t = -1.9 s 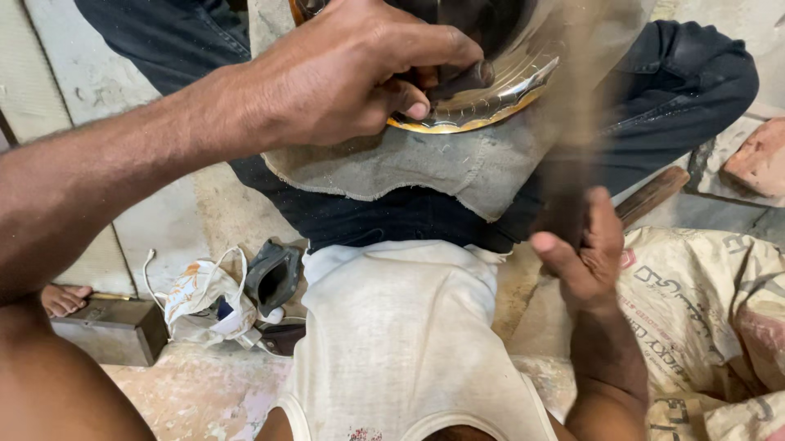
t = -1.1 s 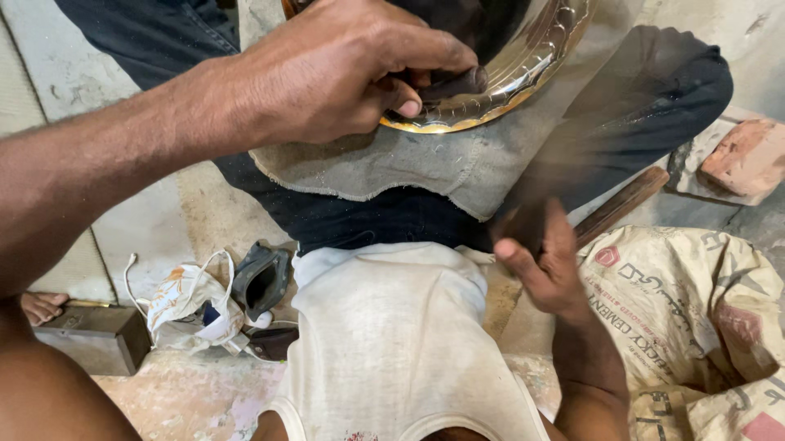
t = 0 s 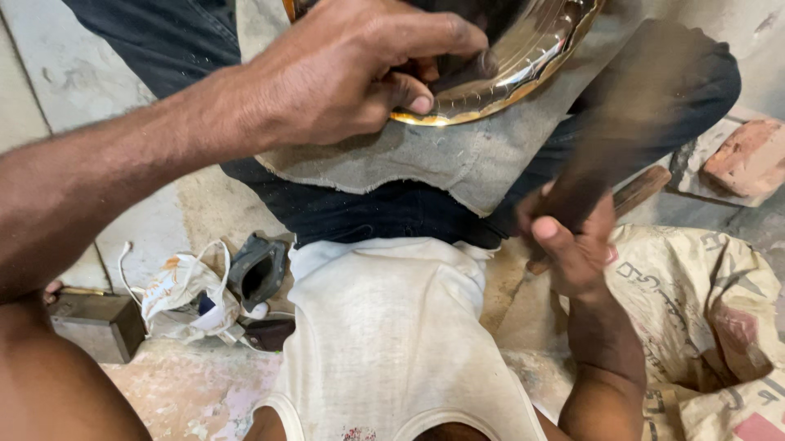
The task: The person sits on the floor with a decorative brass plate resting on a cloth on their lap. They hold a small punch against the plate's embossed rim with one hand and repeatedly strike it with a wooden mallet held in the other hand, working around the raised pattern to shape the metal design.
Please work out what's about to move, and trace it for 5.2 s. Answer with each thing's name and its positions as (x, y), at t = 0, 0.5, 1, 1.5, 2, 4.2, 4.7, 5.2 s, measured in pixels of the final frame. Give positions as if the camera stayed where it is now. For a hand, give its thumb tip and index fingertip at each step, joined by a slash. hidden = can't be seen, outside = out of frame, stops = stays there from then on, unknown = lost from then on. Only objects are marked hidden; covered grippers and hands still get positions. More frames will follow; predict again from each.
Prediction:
wooden mallet stick: (619, 123) (548, 114) (531, 117) (656, 105) (552, 94) outside outside outside
small metal punch: (466, 71) (471, 73) (472, 81) (470, 69) (462, 70) hidden outside outside
decorative brass plate: (444, 10) (444, 10) (444, 10) (444, 10) (444, 10) outside outside outside
left hand: (433, 103)/(474, 46) (429, 92)/(482, 50) (429, 104)/(480, 54) (435, 98)/(476, 47) (450, 96)/(463, 47) unknown
right hand: (532, 224)/(544, 194) (526, 231)/(537, 210) (543, 233)/(549, 207) (587, 227)/(585, 195) (570, 201)/(581, 175) outside outside outside

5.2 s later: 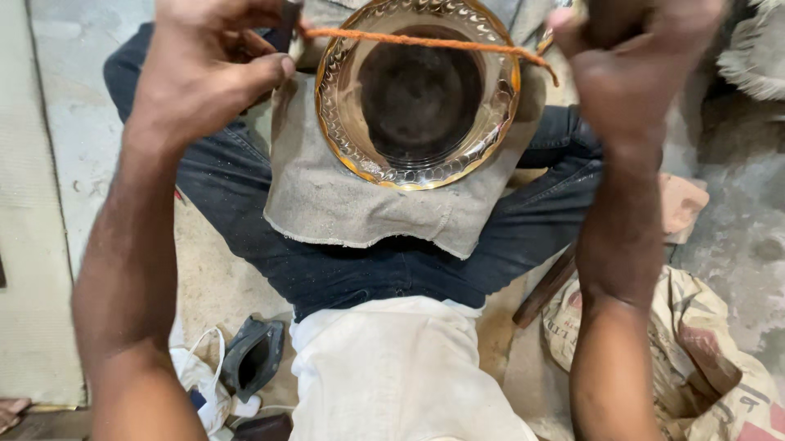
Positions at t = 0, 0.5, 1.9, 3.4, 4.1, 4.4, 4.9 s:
wooden mallet stick: (616, 18) (588, 95) (524, 143) (528, 152) (548, 135) (480, 144) (511, 140)
small metal punch: (286, 25) (430, 144) (427, 151) (433, 153) stops
orange cord: (423, 42) (454, 57) hidden hidden hidden hidden hidden
left hand: (280, 53)/(284, 21) (418, 169)/(439, 122) (415, 173)/(431, 132) (407, 168)/(437, 133) (422, 168)/(443, 127) stops
right hand: (568, 28)/(600, 40) (554, 147)/(598, 103) (524, 200)/(545, 150) (525, 215)/(541, 165) (542, 186)/(567, 125) (534, 199)/(546, 146) (532, 203)/(555, 153)

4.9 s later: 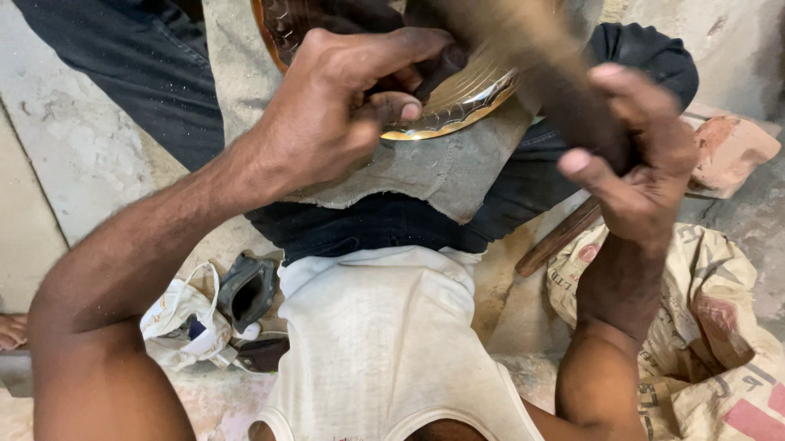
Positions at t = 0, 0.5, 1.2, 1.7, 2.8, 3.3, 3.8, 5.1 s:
wooden mallet stick: (546, 61) (597, 70) (602, 88) (595, 86) (540, 66) (625, 72) (538, 73) (524, 72)
small metal punch: (439, 74) (440, 76) (453, 98) (458, 84) (438, 74) (439, 67) (436, 79) (458, 98)
left hand: (420, 99)/(445, 49) (413, 97)/(446, 49) (407, 107)/(467, 68) (438, 111)/(472, 49) (427, 104)/(440, 39) (425, 103)/(441, 37) (424, 104)/(443, 46) (435, 111)/(477, 61)
right hand: (561, 153)/(606, 83) (551, 170)/(583, 104) (550, 182)/(602, 123) (589, 170)/(643, 107) (586, 130)/(629, 44) (595, 136)/(644, 40) (585, 142)/(616, 56) (600, 147)/(655, 68)

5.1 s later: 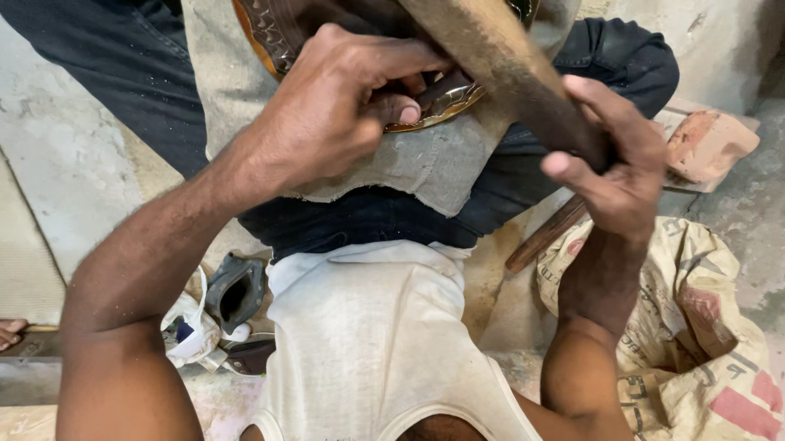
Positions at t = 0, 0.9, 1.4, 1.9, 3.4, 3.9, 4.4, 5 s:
wooden mallet stick: (505, 64) (600, 35) (502, 39) (581, 43) (516, 66) (535, 30) (612, 40) (606, 46)
small metal punch: (439, 88) (414, 54) (413, 62) (416, 53) (444, 85) (424, 56) stops
left hand: (417, 102)/(457, 50) (417, 94)/(410, 31) (412, 89)/(409, 30) (415, 92)/(414, 30) (428, 99)/(455, 47) (424, 93)/(423, 23) (424, 93)/(422, 30) (427, 94)/(423, 35)
right hand: (580, 137)/(632, 58) (584, 100)/outside (566, 124)/(573, 30) (577, 112)/(614, 27) (572, 149)/(614, 82) (572, 93)/outside (578, 99)/outside (571, 122)/(581, 29)

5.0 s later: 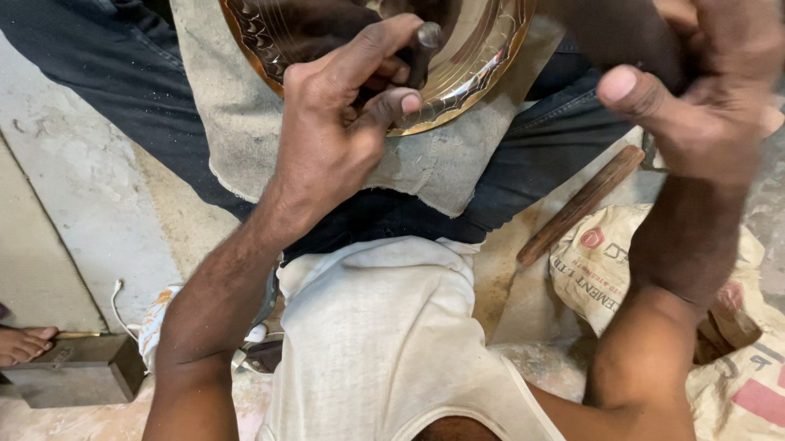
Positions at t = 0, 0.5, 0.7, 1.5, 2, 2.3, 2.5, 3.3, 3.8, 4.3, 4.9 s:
wooden mallet stick: (607, 34) (567, 46) (552, 41) (569, 48) (611, 51) (592, 48) (531, 35) (617, 54) (678, 47) (587, 54) (561, 89)
small metal punch: (422, 56) (432, 63) (435, 66) (445, 63) (436, 55) (434, 54) (431, 61) (439, 58) (184, 12) (302, 56) (402, 93)
left hand: (422, 96)/(414, 37) (426, 99)/(425, 39) (426, 103)/(427, 44) (431, 97)/(442, 44) (432, 95)/(426, 29) (433, 93)/(428, 32) (432, 90)/(429, 34) (428, 93)/(435, 35) (250, 53)/(208, 10) unknown
right hand: (573, 116)/(580, 18) (577, 120)/(593, 25) (581, 125)/(604, 38) (588, 141)/(633, 48) (586, 110)/outside (596, 128)/(617, 27) (595, 126)/(607, 29) (599, 120)/(661, 21) (619, 118)/(697, 14) (551, 127)/(612, 58) (520, 190)/(570, 135)

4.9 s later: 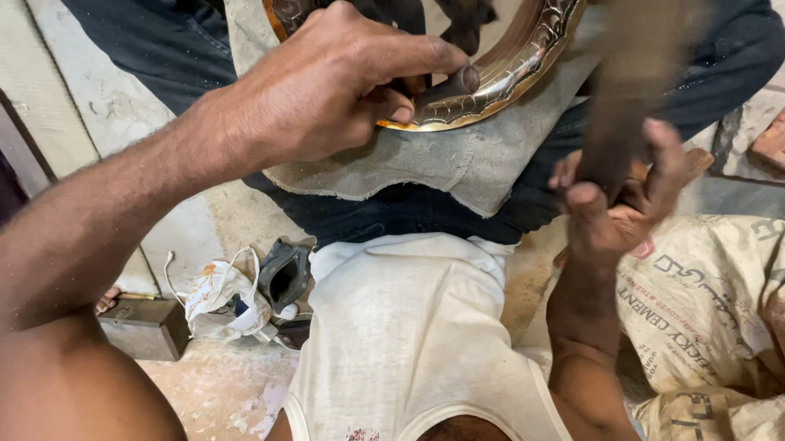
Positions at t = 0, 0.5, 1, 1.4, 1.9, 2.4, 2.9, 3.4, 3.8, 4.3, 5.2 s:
wooden mallet stick: (626, 86) (613, 87) (522, 72) (568, 92) (577, 90) (606, 84) (545, 88) (722, 68) (538, 72) (618, 71) (637, 69)
small metal punch: (448, 88) (449, 92) (435, 79) (446, 71) (451, 71) (454, 74) (455, 78) (458, 69) (450, 70) (461, 61) (464, 65)
left hand: (405, 104)/(458, 57) (403, 101)/(452, 66) (411, 93)/(442, 47) (409, 91)/(446, 44) (406, 85)/(451, 48) (411, 90)/(466, 44) (412, 89)/(464, 50) (414, 93)/(462, 44) (425, 89)/(457, 47) (427, 81)/(458, 40) (418, 81)/(465, 38)
right hand: (568, 194)/(631, 137) (551, 200)/(602, 135) (556, 167)/(613, 99) (579, 173)/(636, 103) (562, 183)/(619, 130) (553, 193)/(616, 125) (552, 193)/(616, 122) (591, 169)/(639, 111) (618, 160)/(700, 80) (601, 163)/(663, 82) (595, 171)/(646, 95)

